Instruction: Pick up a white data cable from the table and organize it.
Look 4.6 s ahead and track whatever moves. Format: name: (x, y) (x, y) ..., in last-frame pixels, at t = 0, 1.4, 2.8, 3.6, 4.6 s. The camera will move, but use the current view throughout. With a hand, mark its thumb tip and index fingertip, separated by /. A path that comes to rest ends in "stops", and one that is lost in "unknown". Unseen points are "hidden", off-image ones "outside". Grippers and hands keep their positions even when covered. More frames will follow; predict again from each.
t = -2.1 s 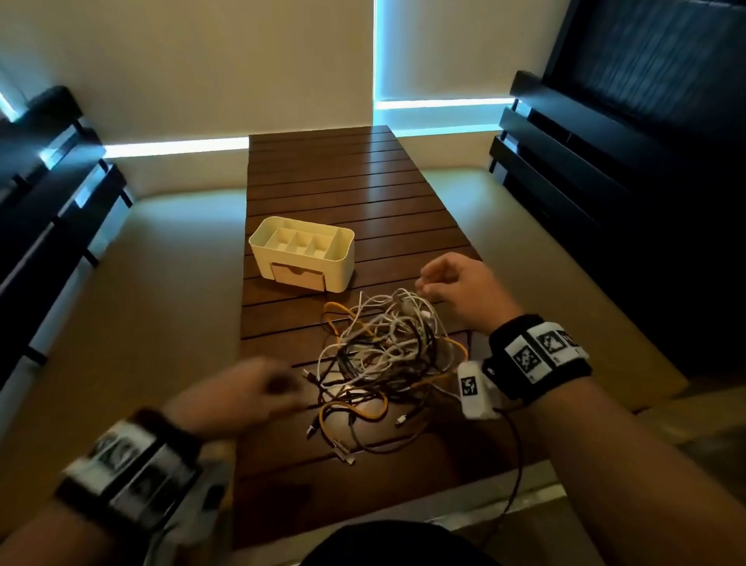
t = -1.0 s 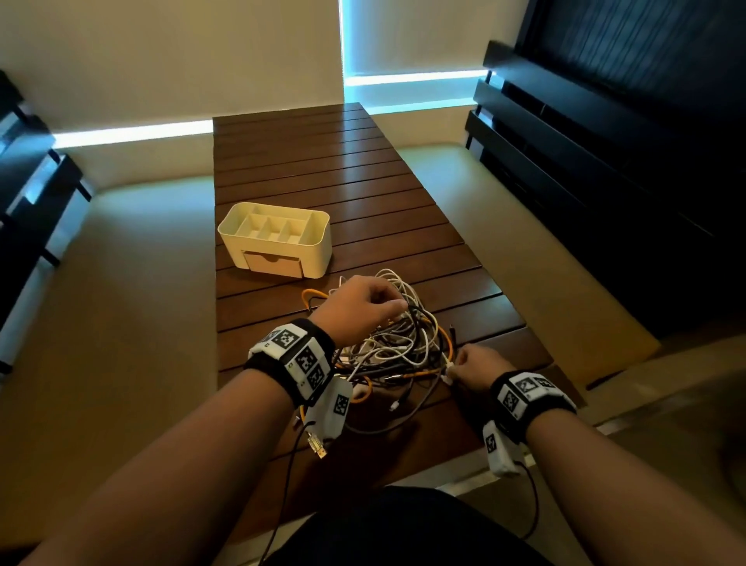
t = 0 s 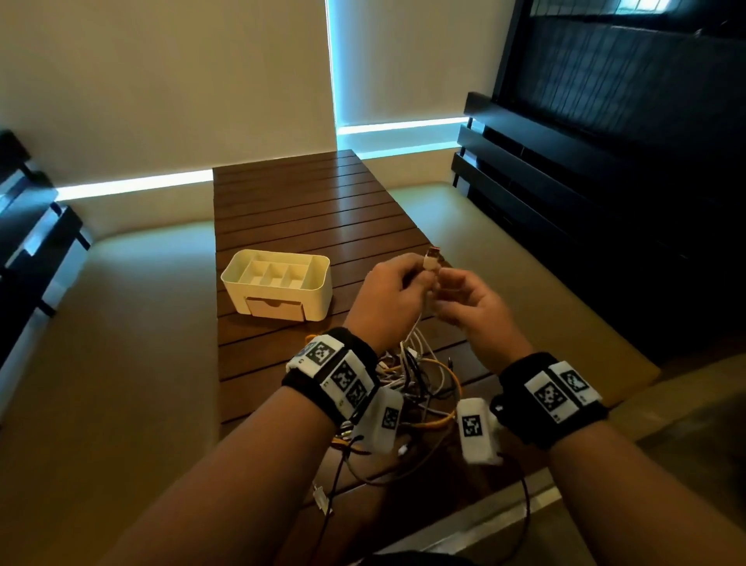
white data cable: (427, 306) (424, 248) (428, 255) (396, 269) (336, 294)
left hand: (425, 272)/(440, 269) (401, 221)/(409, 244) (391, 214)/(389, 243) (387, 267)/(383, 288) (323, 220)/(332, 235)
right hand: (433, 304)/(431, 276) (425, 275)/(411, 296) (428, 303)/(424, 318) (403, 268)/(401, 267) (395, 275)/(390, 283)

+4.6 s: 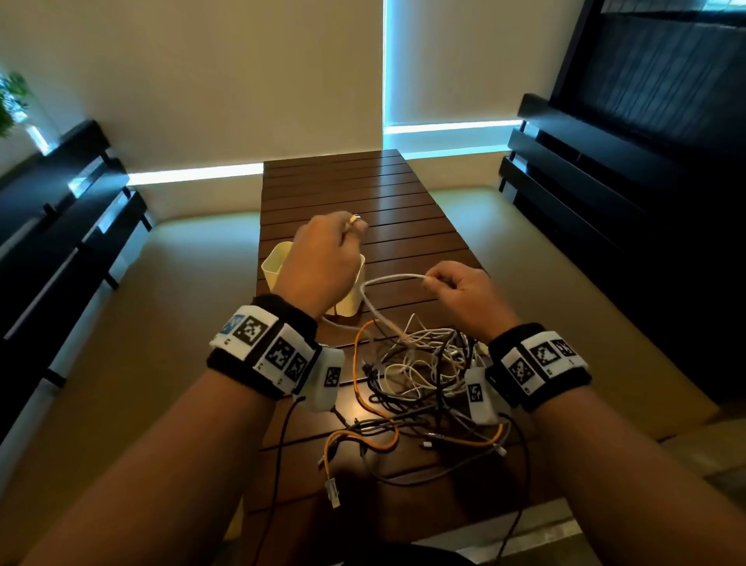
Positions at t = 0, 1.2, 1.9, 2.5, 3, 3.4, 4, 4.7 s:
white data cable: (366, 292) (393, 294) (416, 255) (366, 336) (407, 229) (423, 239) (401, 465) (394, 511)
left hand: (361, 219)/(368, 234) (372, 266)/(362, 235) (367, 224)/(368, 254) (398, 270)/(389, 291) (361, 237)/(360, 267) (377, 251)/(378, 283) (434, 240)/(445, 272) (382, 271)/(404, 273)
right hand: (427, 278)/(422, 286) (420, 299)/(416, 310) (432, 294)/(424, 315) (406, 265)/(402, 271) (437, 273)/(432, 283) (458, 271)/(445, 292) (475, 389)/(480, 401) (399, 359)/(393, 347)

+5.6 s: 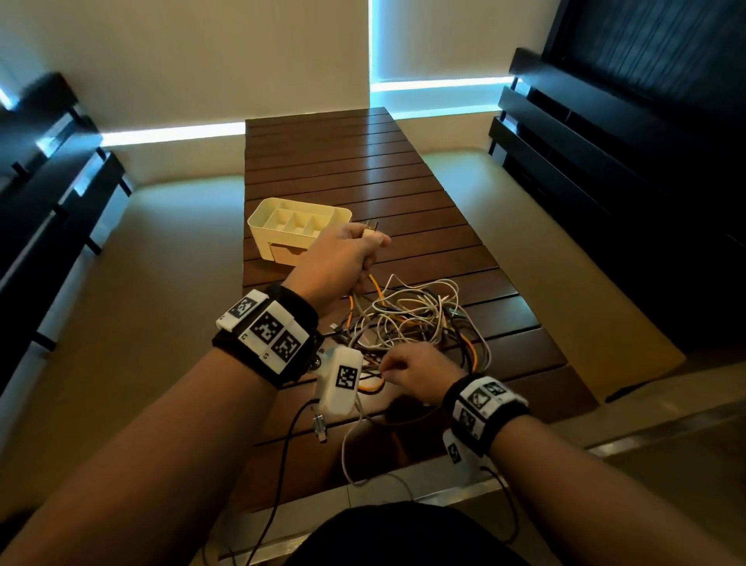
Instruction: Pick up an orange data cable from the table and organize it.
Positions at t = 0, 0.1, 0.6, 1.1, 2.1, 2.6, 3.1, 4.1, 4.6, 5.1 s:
white data cable: (349, 434) (346, 438) (325, 421) (343, 405) (368, 423) (374, 410) (379, 401) (376, 397) (376, 395) (352, 405)
orange data cable: (373, 389) (373, 389) (349, 300) (367, 279) (402, 288) (393, 279) (395, 277) (378, 273) (353, 281) (372, 263)
left hand: (375, 235)/(389, 245) (366, 233)/(381, 246) (325, 244)/(339, 258) (339, 197)/(358, 206) (391, 223)/(396, 217) (384, 211)/(392, 210) (395, 212)/(403, 209) (376, 178)/(392, 177) (358, 169)/(365, 181) (370, 201)/(372, 219)
right hand: (386, 375)/(381, 375) (358, 386)/(352, 384) (317, 393)/(318, 387) (383, 240)/(389, 245) (391, 236)/(389, 239) (393, 233)/(400, 225) (384, 202)/(380, 192) (387, 232)/(391, 224) (370, 258)/(377, 263) (393, 250)/(394, 263)

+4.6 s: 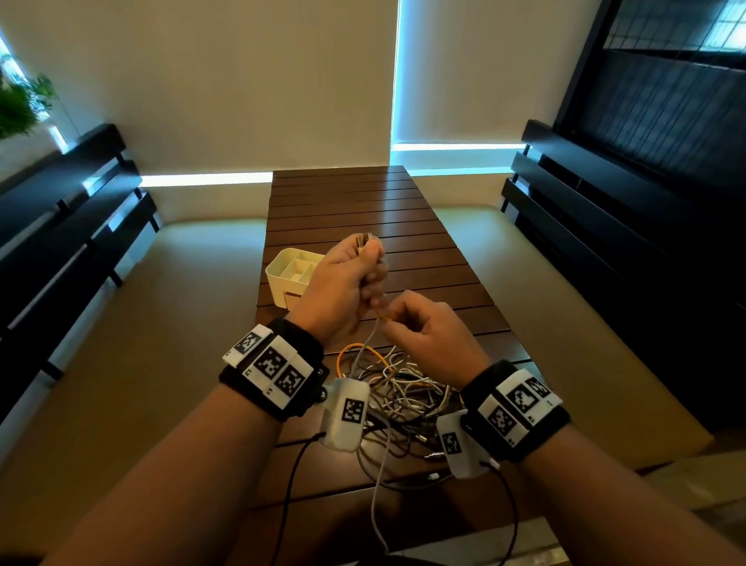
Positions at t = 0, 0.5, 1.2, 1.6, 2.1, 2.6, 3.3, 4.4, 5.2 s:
white data cable: (380, 476) (354, 484) (334, 478) (343, 482) (331, 485) (329, 488) (328, 482) (313, 487) (309, 495)
orange data cable: (364, 347) (383, 327) (389, 274) (415, 372) (394, 278) (426, 340) (436, 347) (386, 294) (395, 288)
left hand: (377, 243)/(382, 255) (386, 272)/(387, 287) (370, 290)/(361, 304) (398, 307)/(399, 307) (358, 292)/(358, 307) (403, 301)/(389, 318) (396, 291)/(387, 315) (372, 266)/(370, 243) (369, 292)/(379, 282)
right hand: (382, 325)/(389, 332) (405, 318)/(406, 331) (419, 296)/(413, 310) (390, 308)/(396, 318) (433, 284)/(426, 297) (400, 292)/(401, 302) (395, 302)/(401, 316) (411, 301)/(421, 317) (422, 284)/(422, 300)

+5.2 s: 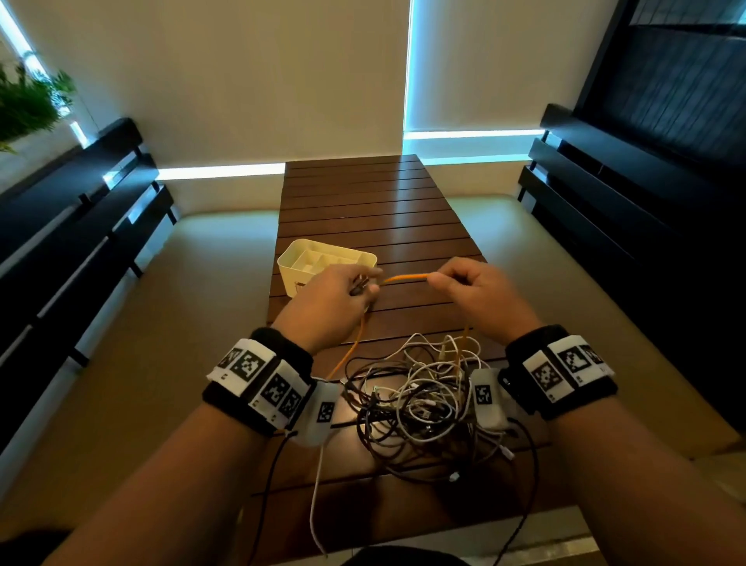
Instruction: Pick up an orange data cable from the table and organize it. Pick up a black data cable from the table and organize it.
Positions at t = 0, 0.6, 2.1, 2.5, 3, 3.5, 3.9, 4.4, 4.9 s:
white data cable: (317, 481) (312, 476) (309, 526) (292, 547) (288, 543) (386, 467) (391, 459) (354, 509) (306, 511)
orange data cable: (403, 278) (399, 290) (440, 439) (386, 514) (376, 463) (374, 465) (372, 458) (353, 480) (349, 417)
left hand: (378, 282)/(387, 272) (348, 231)/(355, 250) (395, 288)/(398, 310) (402, 287)/(404, 305) (359, 292)/(380, 283) (384, 294)/(400, 283) (373, 292)/(394, 304) (371, 322)/(388, 329) (339, 310)/(356, 325)
right hand: (431, 274)/(431, 290) (429, 295)/(424, 325) (399, 411)/(395, 424) (356, 431)/(356, 365) (344, 399)/(346, 389) (366, 360)/(362, 383) (371, 368)/(367, 378) (380, 316)/(373, 308) (366, 393)/(359, 399)

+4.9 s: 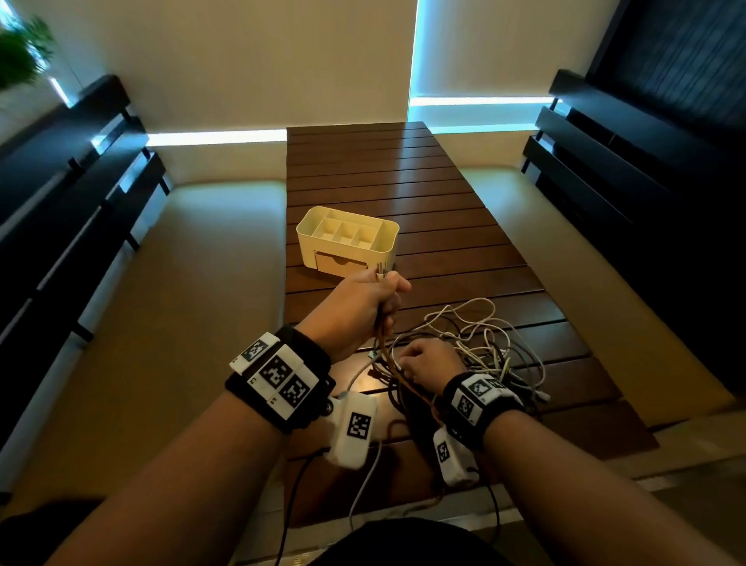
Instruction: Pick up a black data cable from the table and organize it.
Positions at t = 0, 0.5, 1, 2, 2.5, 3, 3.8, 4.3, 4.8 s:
white data cable: (371, 471) (370, 462) (383, 457) (400, 453) (404, 452) (413, 452) (425, 436) (412, 429) (421, 435)
orange data cable: (406, 380) (407, 393) (425, 385) (432, 371) (443, 371) (456, 367) (448, 368) (430, 385) (452, 397)
black data cable: (396, 385) (398, 374) (437, 315) (486, 301) (465, 309) (476, 311) (489, 299) (458, 256) (469, 290)
left hand: (391, 273)/(408, 289) (395, 270)/(412, 285) (421, 262)/(437, 276) (421, 246)/(440, 258) (435, 238)/(449, 238) (451, 238)/(470, 247) (483, 249)/(473, 258) (432, 258)/(418, 275) (474, 257)/(467, 274)
right hand: (401, 360)/(397, 366) (405, 376)/(410, 359) (431, 321)/(438, 316) (478, 259)/(477, 257) (452, 256)/(450, 260) (452, 259)/(447, 259) (474, 251)/(478, 228) (485, 275)/(483, 286) (478, 245)/(476, 255)

